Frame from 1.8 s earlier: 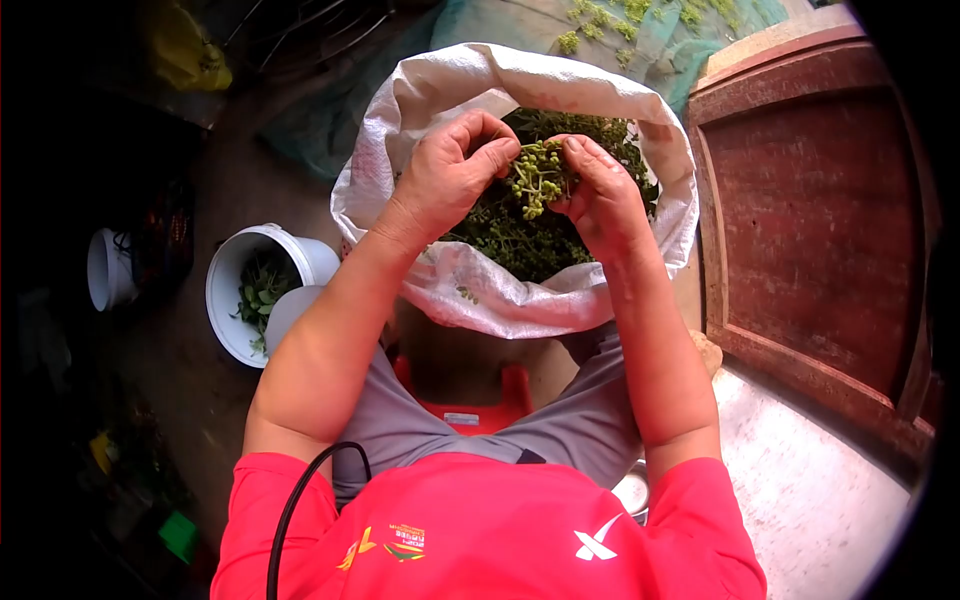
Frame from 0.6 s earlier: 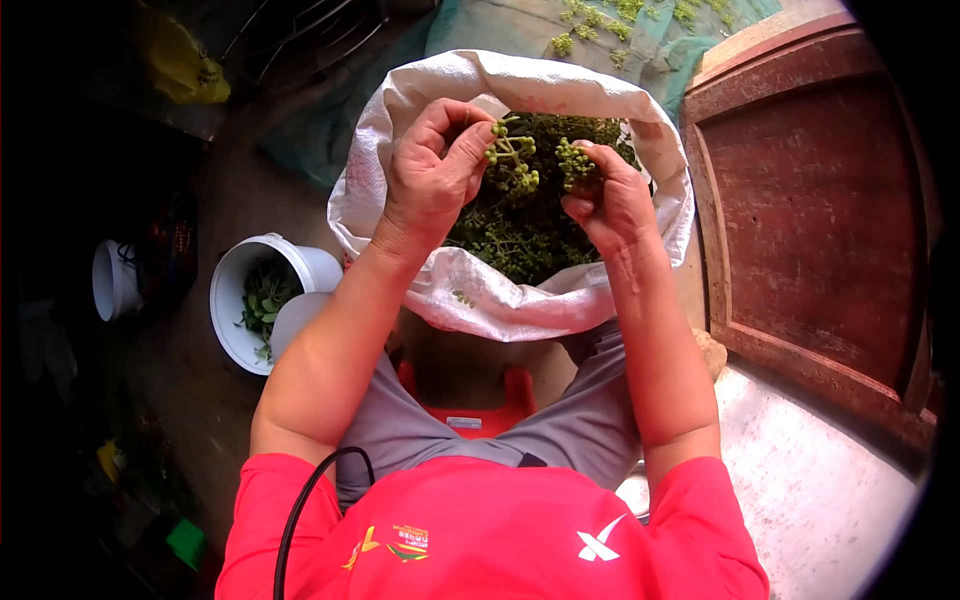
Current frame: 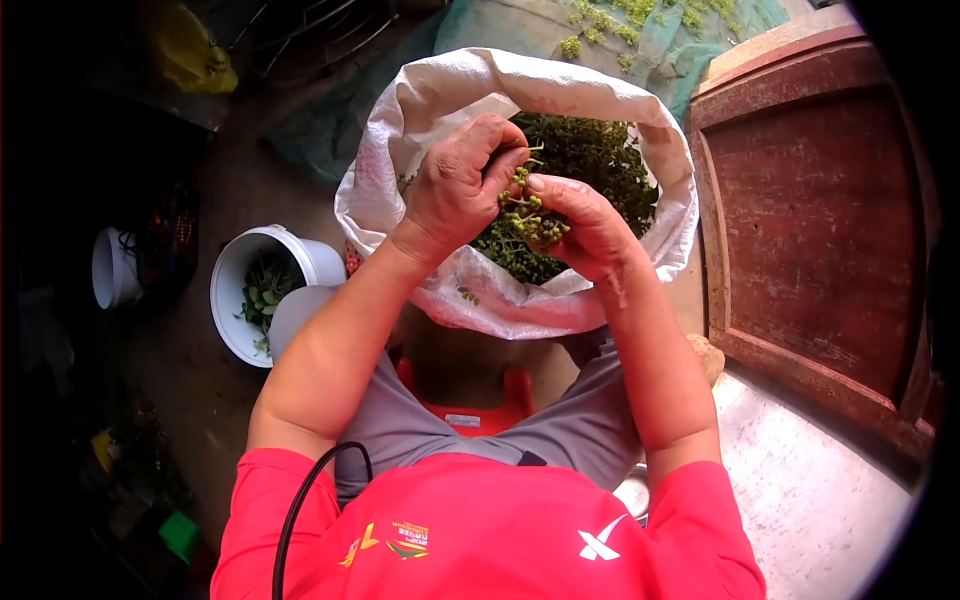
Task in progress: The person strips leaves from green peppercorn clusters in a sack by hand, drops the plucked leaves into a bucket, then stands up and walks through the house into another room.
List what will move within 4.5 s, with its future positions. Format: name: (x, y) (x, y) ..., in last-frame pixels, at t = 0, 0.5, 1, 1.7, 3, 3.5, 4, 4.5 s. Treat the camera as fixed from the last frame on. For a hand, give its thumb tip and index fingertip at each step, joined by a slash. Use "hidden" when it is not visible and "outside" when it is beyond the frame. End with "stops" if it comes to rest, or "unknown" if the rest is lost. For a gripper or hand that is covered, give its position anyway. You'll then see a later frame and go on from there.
small green peppercorn cluster: (530, 210) (579, 170) hidden hidden hidden hidden hidden hidden
green peppercorn cluster: hidden hidden hidden hidden (531, 155) (511, 192) stops
handful of green leaves and stems: hidden (464, 134) (424, 138) (424, 162) hidden hidden hidden hidden
left hand: (518, 153)/(514, 146) (492, 121)/(486, 124) (420, 97)/(436, 100) (436, 120)/(440, 111) (484, 116)/(502, 114) (504, 155)/(507, 153) (497, 138)/(501, 140) (505, 142)/(506, 141)
right hand: (532, 183)/(517, 191) (594, 144)/(581, 144) (544, 233)/(552, 227) (557, 177)/(553, 155) (554, 180)/(557, 166) (541, 201)/(540, 185) (539, 199)/(516, 154) (523, 180)/(520, 175)

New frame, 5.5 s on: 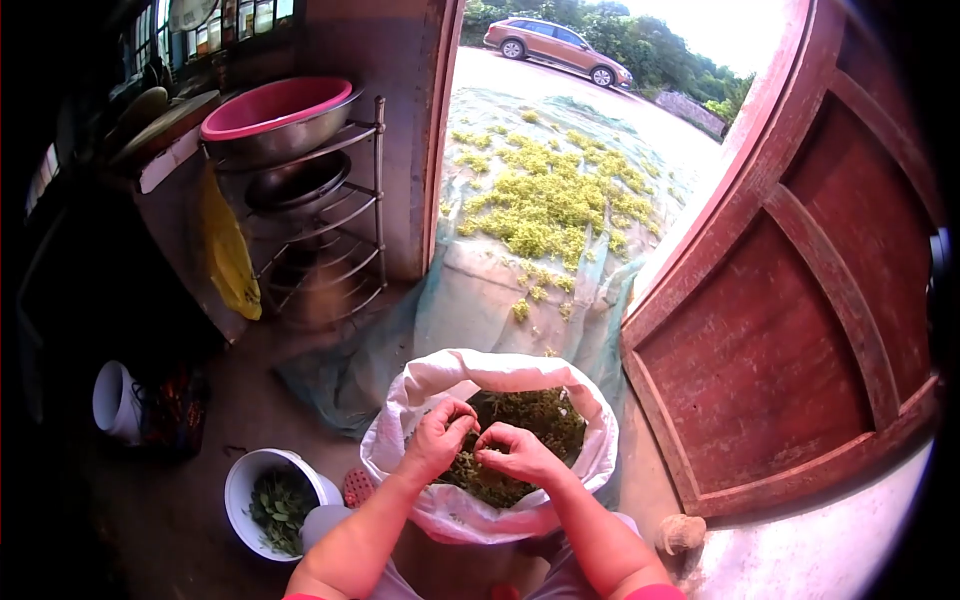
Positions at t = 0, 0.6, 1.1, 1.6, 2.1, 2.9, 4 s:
green peppercorn cluster: (477, 450) (482, 459) (479, 439) (526, 421) (502, 465) hidden hidden
handful of green leaves and stems: hidden hidden hidden (438, 425) (438, 430) (439, 436) (448, 449)
left hand: (470, 422)/(472, 420) (486, 443)/(478, 439) (474, 417)/(470, 422) (439, 395)/(447, 406) (441, 401)/(444, 406) (448, 401)/(460, 416) (462, 420)/(467, 421)
right hand: (480, 453)/(480, 449) (480, 454)/(487, 445) (488, 427)/(487, 429) (539, 400)/(513, 403) (505, 436)/(490, 434) (538, 368)/(527, 370) (522, 418)/(518, 406)

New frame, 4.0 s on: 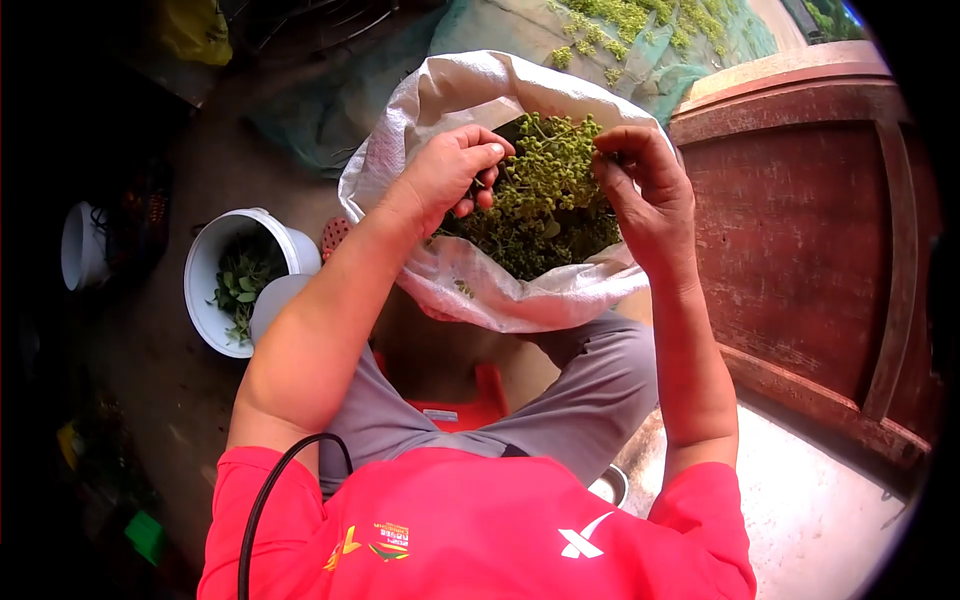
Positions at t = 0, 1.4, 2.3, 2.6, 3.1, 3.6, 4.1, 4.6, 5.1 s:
large green peppercorn cluster: (552, 162) (529, 171) (548, 169) (529, 193) (535, 200) (543, 197) (550, 193) (561, 189) (547, 185)
handful of green leaves and stems: (471, 189) hidden hidden hidden (502, 193) (508, 179) (477, 173) (480, 210) (480, 163)
left hand: (500, 149)/(506, 153) (525, 163)/(517, 155) (531, 151)/(529, 150) (531, 157)/(525, 162) (521, 139)/(521, 148) (544, 180)/(551, 170) (483, 121)/(492, 133) (530, 190)/(517, 191) (514, 160)/(509, 161)
right hand: (602, 162)/(603, 144) (536, 194)/(544, 161) (580, 167)/(578, 151) (555, 184)/(559, 171) (543, 192)/(541, 177) (552, 176)/(546, 172) (605, 158)/(588, 152) (618, 157)/(605, 149) (598, 164)/(601, 155)

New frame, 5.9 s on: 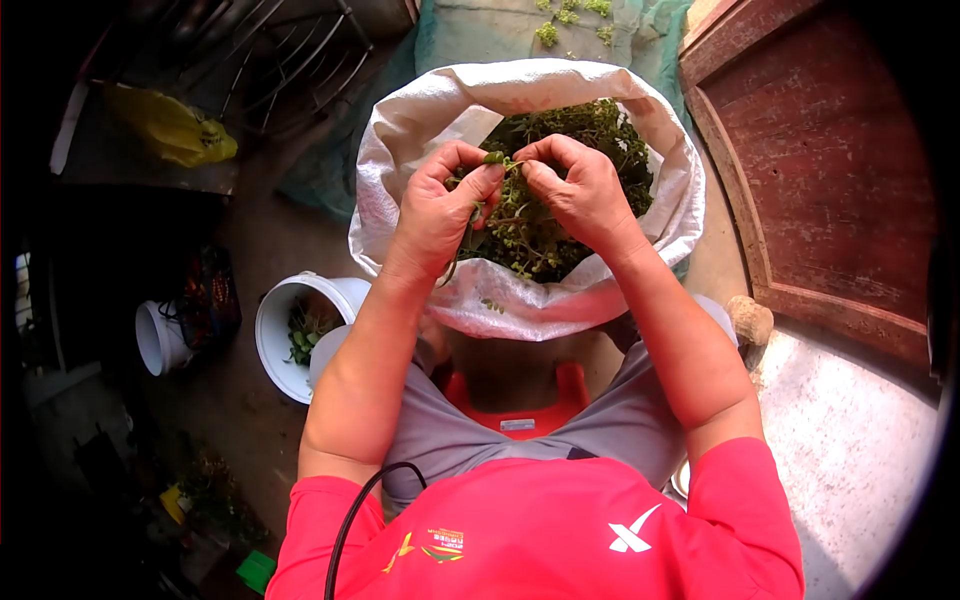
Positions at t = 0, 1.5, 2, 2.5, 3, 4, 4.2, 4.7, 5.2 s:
large green peppercorn cluster: (519, 207) (526, 187) (516, 215) (530, 221) (523, 205) (514, 215) (508, 217) (507, 229) (517, 228)
handful of green leaves and stems: (466, 202) (456, 175) (464, 178) (474, 178) (459, 179) (467, 203) (461, 207) (459, 208) (461, 180)
left hand: (499, 168)/(492, 167) (476, 158)/(473, 160) (486, 165)/(484, 164) (500, 170)/(497, 166) (481, 160)/(478, 156) (470, 154)/(471, 150) (466, 157)/(473, 155) (454, 158)/(455, 152) (494, 166)/(485, 159)
right hand: (527, 166)/(526, 160) (584, 136)/(580, 129) (528, 175)/(532, 164) (542, 145)/(522, 144) (549, 156)/(548, 148) (506, 195)/(513, 179) (503, 201)/(507, 184) (499, 200)/(506, 190) (511, 187)/(523, 187)

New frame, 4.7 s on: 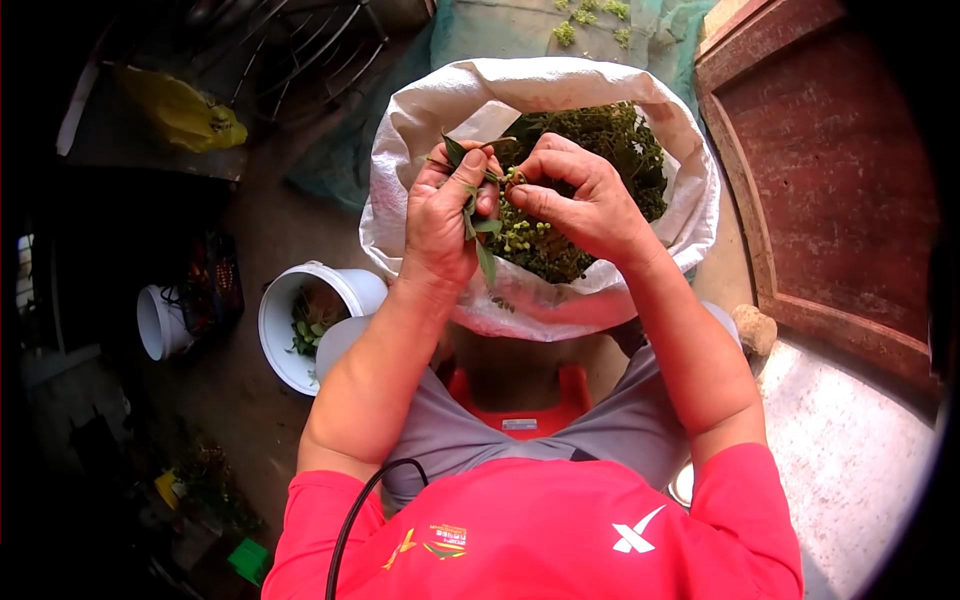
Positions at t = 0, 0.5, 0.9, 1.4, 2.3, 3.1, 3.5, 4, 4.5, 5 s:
large green peppercorn cluster: (525, 228) (535, 228) (575, 195) (618, 165) (556, 219) (539, 235) (549, 234) (519, 235) (529, 244) (515, 237)
handful of green leaves and stems: (477, 204) (482, 176) (467, 185) (484, 211) (459, 187) (475, 202) (472, 217) (462, 214) (462, 186) (456, 174)
left hand: (475, 153)/(476, 147) (515, 163)/(506, 156) (466, 131)/(466, 130) (498, 162)/(498, 167) (508, 164)/(502, 166) (506, 154)/(511, 157) (490, 150)/(506, 157) (494, 151)/(499, 169) (506, 160)/(499, 169) (506, 152)/(501, 165)
right hand: (518, 198)/(525, 189) (530, 186)/(542, 186) (599, 136)/(575, 141) (659, 128)/(621, 120) (563, 174)/(565, 165) (533, 197)/(537, 187) (537, 177)/(531, 177) (525, 195)/(525, 184) (511, 193)/(515, 200) (515, 193)/(514, 192)

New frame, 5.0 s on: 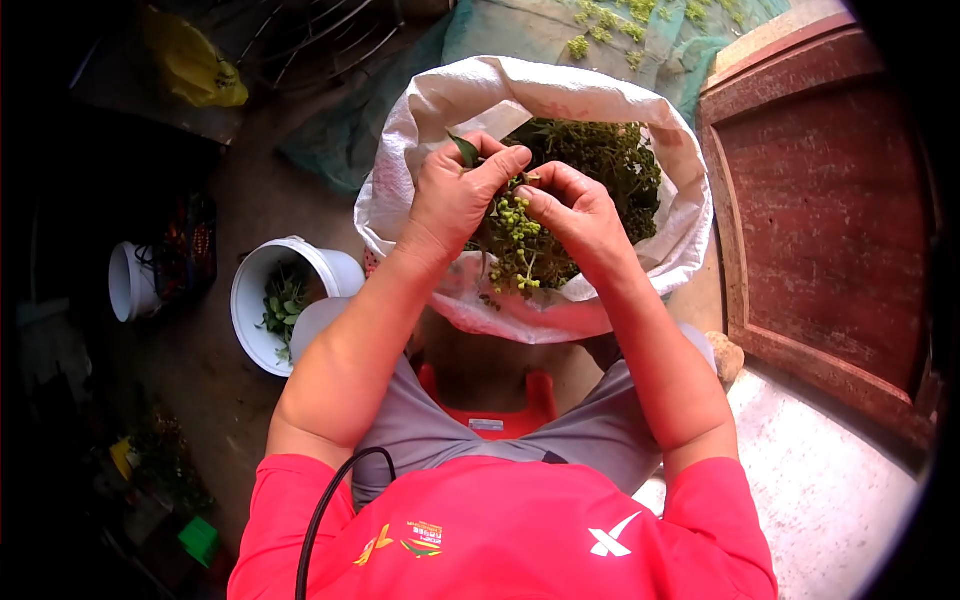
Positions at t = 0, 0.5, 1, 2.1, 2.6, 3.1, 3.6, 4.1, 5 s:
large green peppercorn cluster: (518, 235) (519, 233) (516, 232) (525, 247) (524, 230) (582, 181) (614, 169) (702, 50) hidden
handful of green leaves and stems: (470, 165) (479, 167) (479, 194) (473, 195) (478, 187) (440, 179) (473, 216) (462, 201) (444, 202)
left hand: (523, 151)/(515, 163) (526, 159)/(519, 171) (515, 146)/(506, 169) (519, 154)/(508, 174) (509, 135)/(516, 154) (445, 107)/(459, 122) (522, 179)/(511, 195) (499, 166)/(487, 184) (460, 144)/(480, 142)
right hand: (524, 193)/(521, 192) (532, 188)/(535, 181) (530, 191)/(536, 181) (522, 205)/(519, 204) (530, 182)/(525, 181) (609, 138)/(592, 129) (640, 151)/(628, 129) (719, 9)/(693, 2) (550, 183)/(541, 176)

